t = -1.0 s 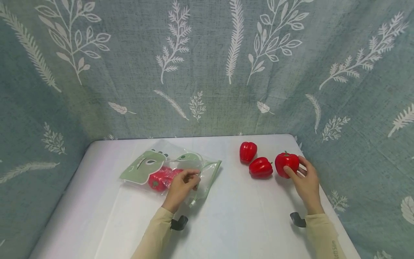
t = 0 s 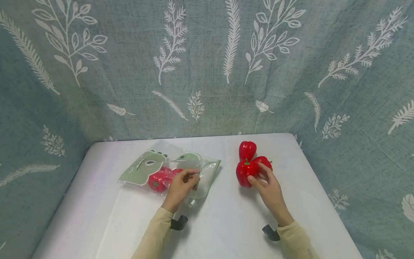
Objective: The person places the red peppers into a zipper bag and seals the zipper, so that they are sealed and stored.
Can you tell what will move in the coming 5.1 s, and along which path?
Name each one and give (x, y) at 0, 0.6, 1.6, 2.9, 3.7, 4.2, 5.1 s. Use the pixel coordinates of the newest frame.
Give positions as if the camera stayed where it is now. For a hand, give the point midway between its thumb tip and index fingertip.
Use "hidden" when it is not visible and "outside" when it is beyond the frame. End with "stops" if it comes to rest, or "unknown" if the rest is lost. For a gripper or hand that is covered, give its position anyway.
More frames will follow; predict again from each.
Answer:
red bell pepper: (248, 173) (222, 182) (207, 183) (196, 189) (193, 188) stops
right hand: (247, 170) (223, 176) (207, 177) (196, 185) (196, 186) (213, 175) (264, 156)

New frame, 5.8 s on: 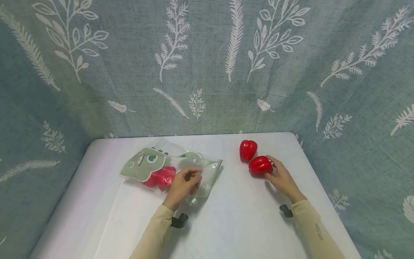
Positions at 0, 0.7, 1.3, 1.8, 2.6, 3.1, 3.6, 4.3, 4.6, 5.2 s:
red bell pepper: (261, 166) (258, 168) (254, 171) (240, 174) (220, 175) (215, 173) (213, 172) (208, 169) (205, 166) (201, 161)
right hand: (260, 165) (259, 167) (256, 170) (241, 174) (221, 174) (215, 172) (213, 172) (209, 172) (206, 171) (202, 171)

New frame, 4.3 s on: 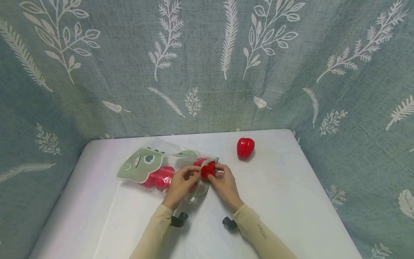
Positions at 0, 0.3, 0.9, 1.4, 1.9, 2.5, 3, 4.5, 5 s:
red bell pepper: (205, 168) (201, 165) (197, 160) stops
red bell pepper: (245, 147) (245, 147) (245, 147) (245, 147) (245, 147) (244, 149) (244, 149) (239, 156) (232, 166)
right hand: (207, 170) (203, 170) (200, 170) (221, 161) (241, 145) (241, 145) (239, 146) (237, 156) (229, 167)

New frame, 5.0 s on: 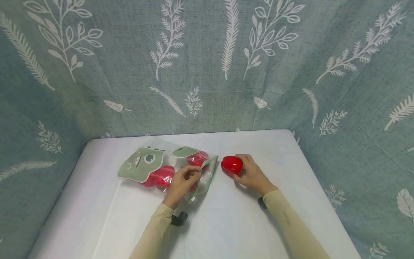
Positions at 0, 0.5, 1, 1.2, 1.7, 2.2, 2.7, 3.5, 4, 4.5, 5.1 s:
red bell pepper: (232, 165) (229, 174) (229, 174) (228, 173) (224, 171) (219, 171) (215, 171) (209, 168) (205, 166) (202, 164) (197, 161)
right hand: (229, 166) (226, 175) (228, 175) (228, 173) (227, 171) (222, 172) (218, 171) (212, 168) (208, 168) (205, 169) (202, 167)

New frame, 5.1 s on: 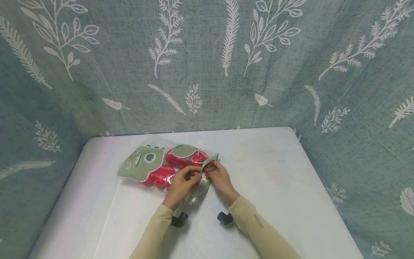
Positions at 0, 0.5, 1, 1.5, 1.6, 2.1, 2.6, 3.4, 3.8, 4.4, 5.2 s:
left hand: (196, 172) (197, 172) (197, 174) (178, 195) (176, 199) (184, 200) (185, 197) (189, 200) (186, 199) stops
right hand: (202, 166) (200, 166) (211, 163) (221, 167) (221, 170) (209, 190) (194, 197) (191, 199) (189, 199) (189, 193) (189, 195)

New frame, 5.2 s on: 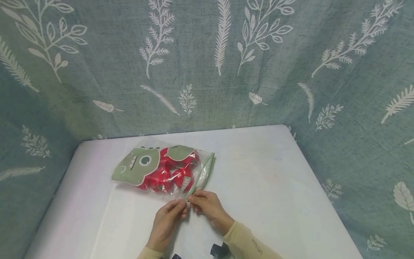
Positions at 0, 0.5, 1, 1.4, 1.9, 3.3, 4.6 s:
right hand: (184, 197) (186, 193) (186, 190) (187, 187) (188, 184) (194, 173) (198, 167)

